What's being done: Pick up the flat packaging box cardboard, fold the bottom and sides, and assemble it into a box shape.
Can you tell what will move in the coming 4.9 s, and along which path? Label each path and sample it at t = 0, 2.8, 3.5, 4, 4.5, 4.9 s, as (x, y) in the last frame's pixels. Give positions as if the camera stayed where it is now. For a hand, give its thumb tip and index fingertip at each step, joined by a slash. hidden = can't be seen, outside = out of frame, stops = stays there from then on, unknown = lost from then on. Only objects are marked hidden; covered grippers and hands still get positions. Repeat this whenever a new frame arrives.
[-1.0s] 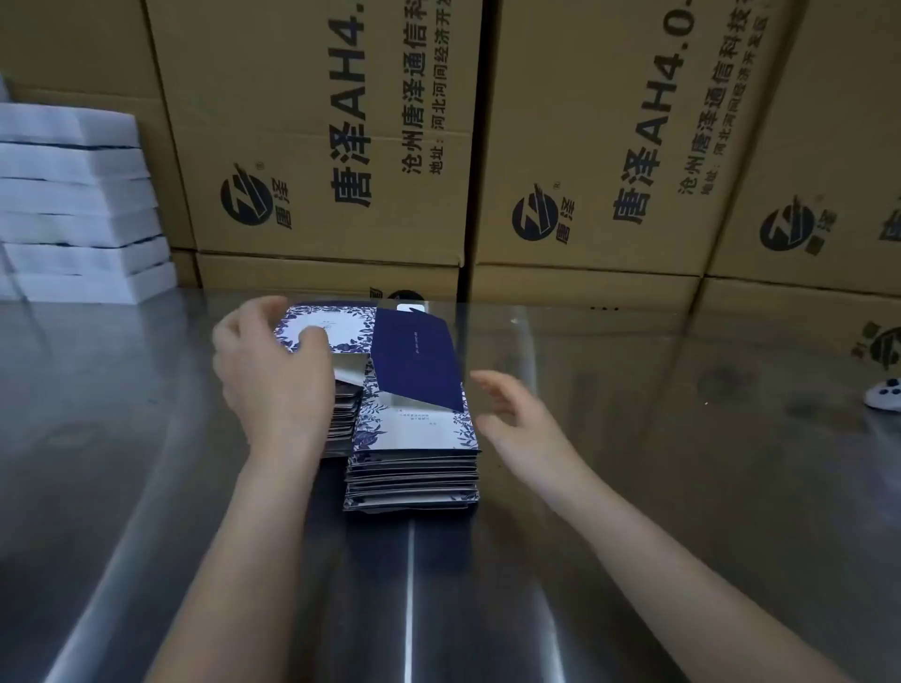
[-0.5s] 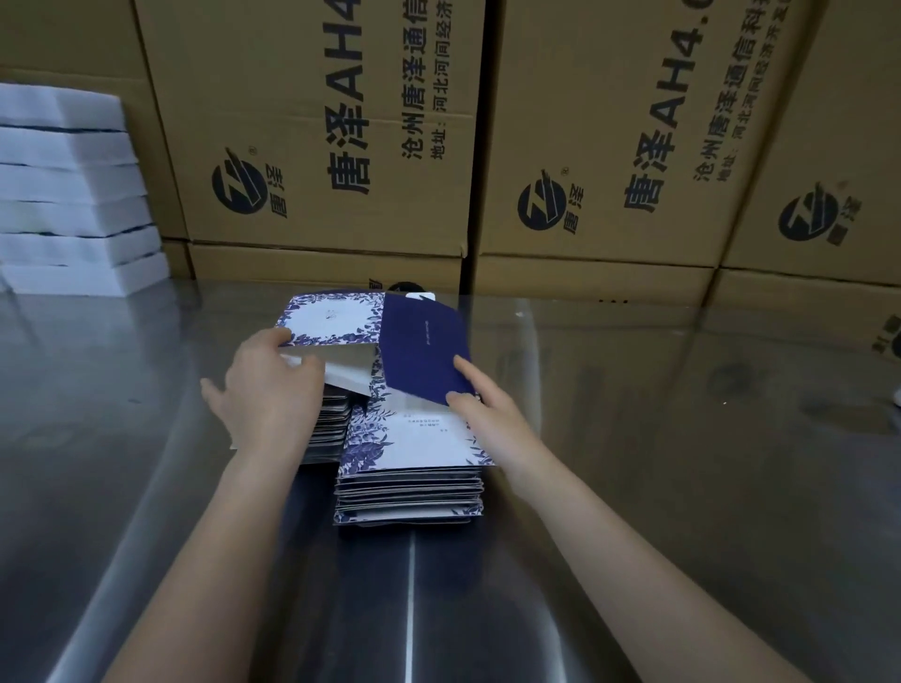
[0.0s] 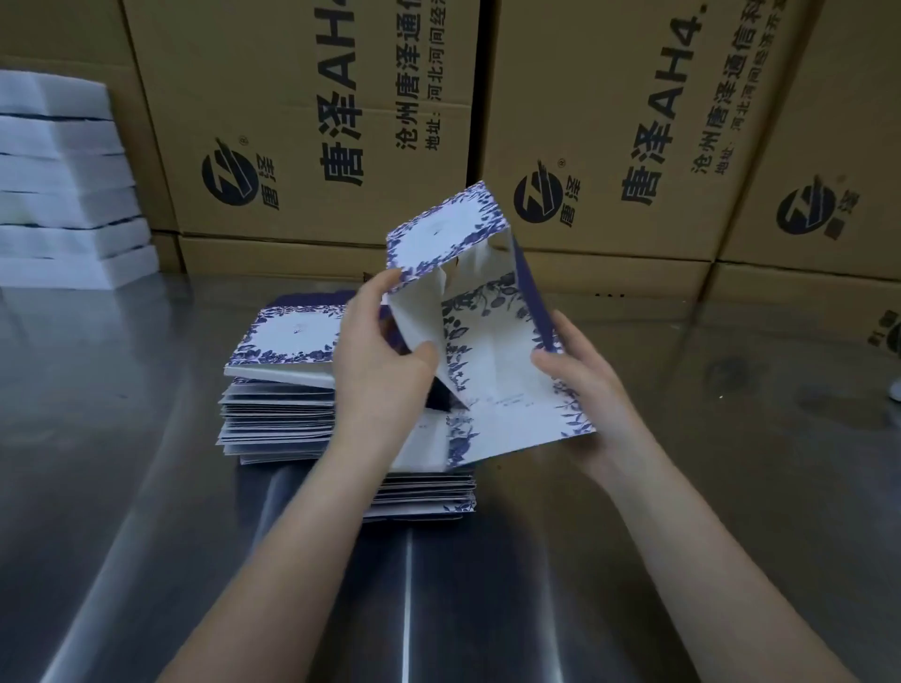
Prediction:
purple floral packaging box: (479, 331) (453, 446) (467, 383) (490, 308) (582, 338) (546, 345)
right hand: (520, 364)/(538, 310) (492, 382)/(477, 331) (588, 342)/(573, 360) (609, 337)/(579, 344) (656, 327)/(677, 306) (608, 331)/(622, 293)

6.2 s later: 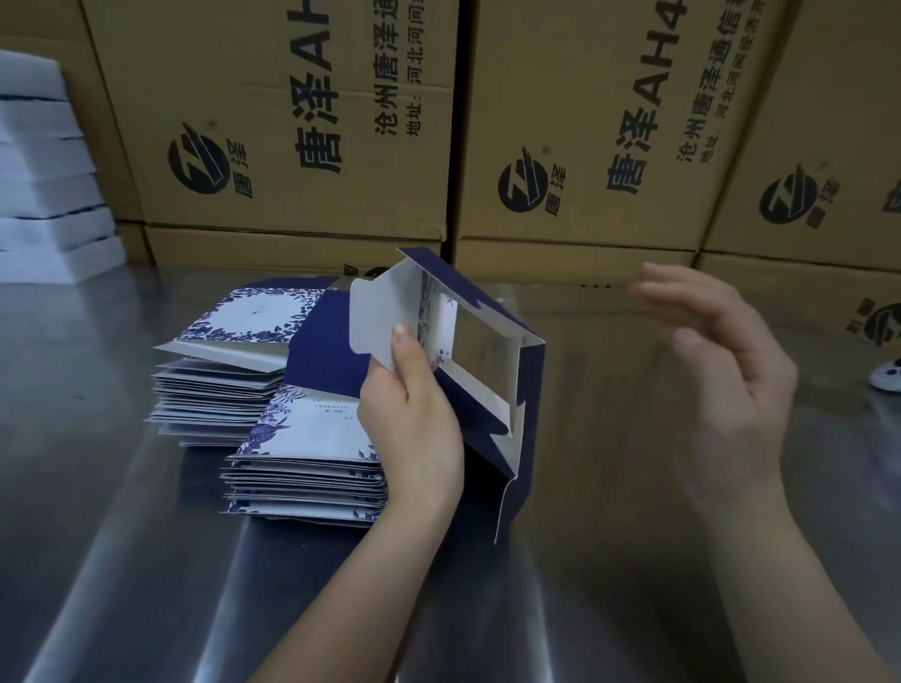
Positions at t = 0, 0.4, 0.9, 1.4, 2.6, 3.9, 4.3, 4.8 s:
purple floral packaging box: (458, 373) (495, 371) (512, 367) (536, 342) (559, 368) (536, 376) (535, 383) (534, 388)
left hand: (392, 326)/(430, 365) (454, 310)/(470, 335) (512, 337)/(456, 297) (483, 351)/(469, 313) (521, 408)/(541, 331) (511, 386)/(485, 323) (507, 390)/(459, 306) (499, 389)/(455, 314)
right hand: (674, 336)/(642, 294) (570, 402)/(530, 369) (550, 386)/(551, 339) (588, 346)/(616, 300) (632, 338)/(623, 276) (534, 384)/(616, 275) (530, 387)/(580, 315) (527, 382)/(578, 319)

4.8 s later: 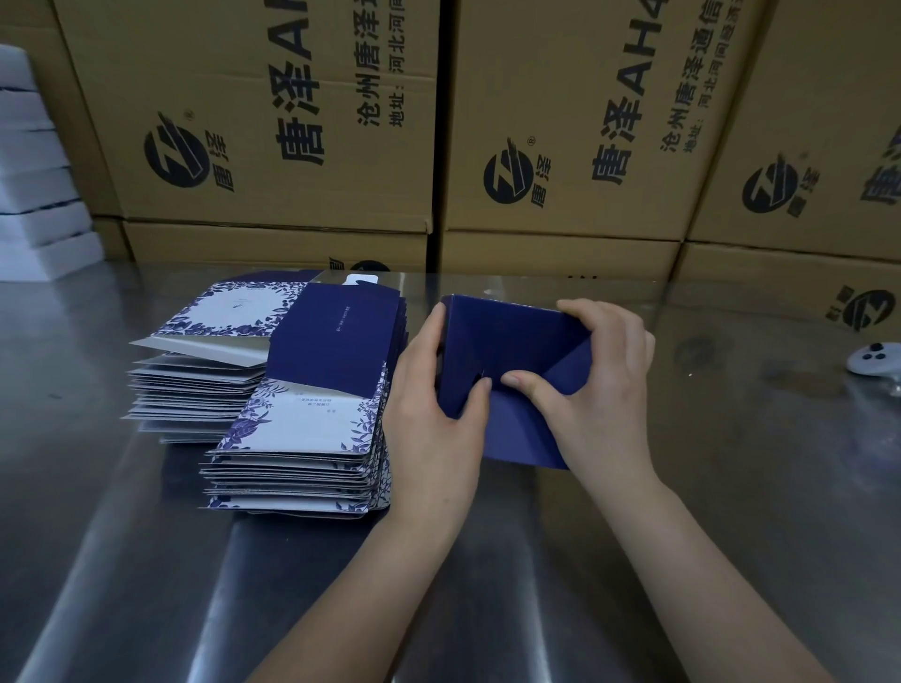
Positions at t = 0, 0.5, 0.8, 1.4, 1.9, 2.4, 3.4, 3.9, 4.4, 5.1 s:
purple floral packaging box: (515, 377) (512, 368) (521, 377) (522, 354) (515, 353) (489, 342) (512, 333) (524, 348) (528, 341) (519, 351)
left hand: (480, 378)/(435, 304) (482, 369)/(437, 301) (496, 372)/(460, 299) (480, 375)/(479, 306) (432, 326)/(466, 314) (423, 335)/(402, 288) (452, 382)/(426, 316) (441, 396)/(430, 344) (443, 395)/(428, 341) (443, 369)/(414, 303)
right hand: (508, 371)/(558, 308) (513, 366)/(562, 290) (512, 348)/(559, 287) (593, 324)/(598, 322) (611, 338)/(569, 331) (536, 345)/(561, 282) (532, 378)/(495, 372) (468, 378)/(469, 387) (454, 364)/(457, 377) (687, 308)/(650, 300)

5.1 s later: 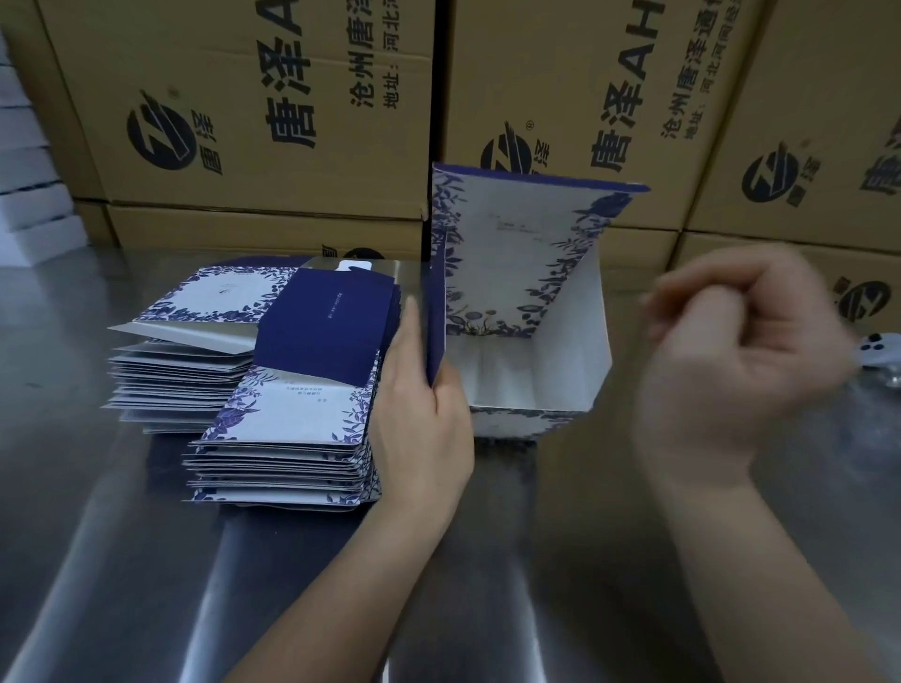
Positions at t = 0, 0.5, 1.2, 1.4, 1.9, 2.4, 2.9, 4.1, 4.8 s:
purple floral packaging box: (518, 338) (519, 368) (514, 395) (514, 395) (512, 397) (517, 395) (518, 394) (516, 405) (514, 387)
left hand: (439, 357)/(408, 287) (487, 324)/(449, 267) (458, 361)/(459, 296) (457, 368)/(460, 282) (447, 367)/(440, 274) (448, 351)/(472, 310) (461, 355)/(474, 334) (462, 354)/(477, 319) (496, 365)/(506, 343)
right hand: (698, 292)/(660, 282) (587, 286)/(567, 269) (586, 302)/(585, 261) (586, 300)/(566, 255) (558, 316)/(556, 256) (546, 350)/(534, 315) (554, 343)/(549, 330) (568, 334)/(554, 328) (546, 377)/(537, 345)

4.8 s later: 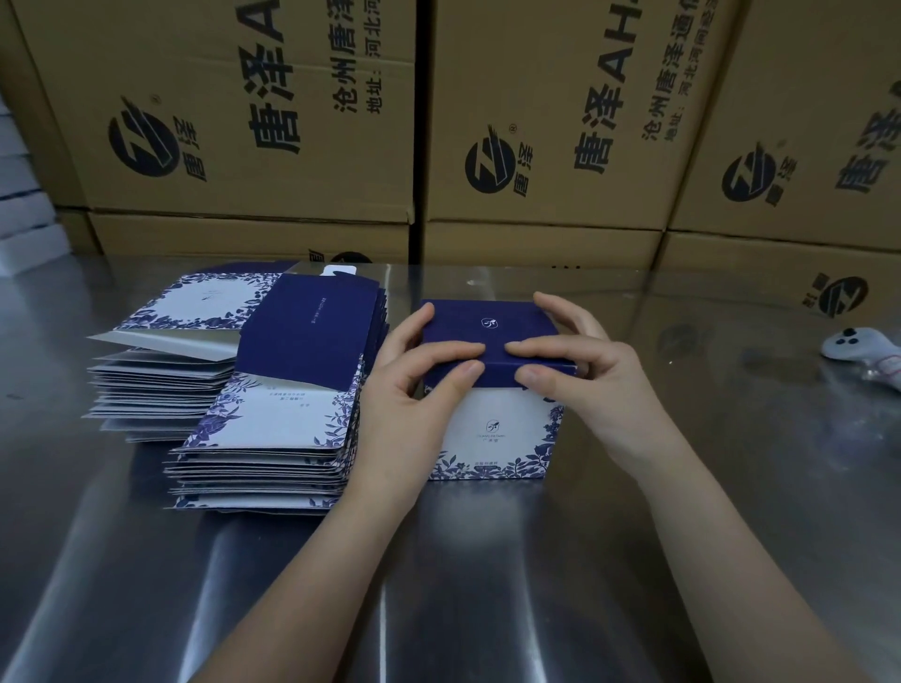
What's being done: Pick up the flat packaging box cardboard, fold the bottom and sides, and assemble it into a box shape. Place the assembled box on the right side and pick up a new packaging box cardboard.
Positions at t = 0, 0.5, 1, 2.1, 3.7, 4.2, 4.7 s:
purple floral packaging box: (493, 387) (492, 387) (491, 387) (494, 371) (624, 285) stops
purple floral packaging box: (279, 338) (279, 338) (279, 338) (279, 338) (279, 338) (286, 343) (404, 306)
left hand: (475, 366)/(483, 345) (476, 365)/(487, 349) (484, 368)/(488, 351) (440, 361)/(411, 303) (560, 488)/(585, 475) unknown
right hand: (523, 378)/(514, 346) (512, 374)/(506, 351) (506, 372)/(506, 350) (520, 366)/(520, 329) (470, 286)/(479, 273) (333, 363)/(359, 357) (464, 306)/(457, 293)

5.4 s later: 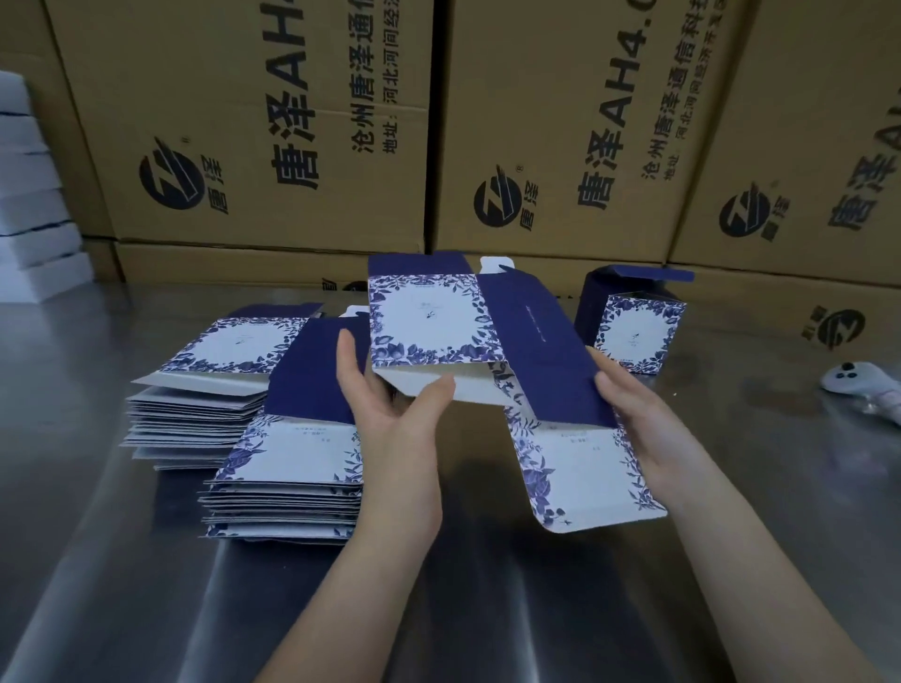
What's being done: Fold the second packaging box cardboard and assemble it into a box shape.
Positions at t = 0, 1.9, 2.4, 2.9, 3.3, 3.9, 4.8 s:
purple floral packaging box: (500, 366) (413, 384) (422, 386) (438, 364) (483, 350) (481, 359) (498, 357)
right hand: (590, 374)/(575, 348) (438, 433)/(444, 359) (458, 417)/(463, 350) (520, 376)/(509, 337) (581, 363)/(544, 326) (529, 396)/(539, 325) (585, 412)/(538, 331)

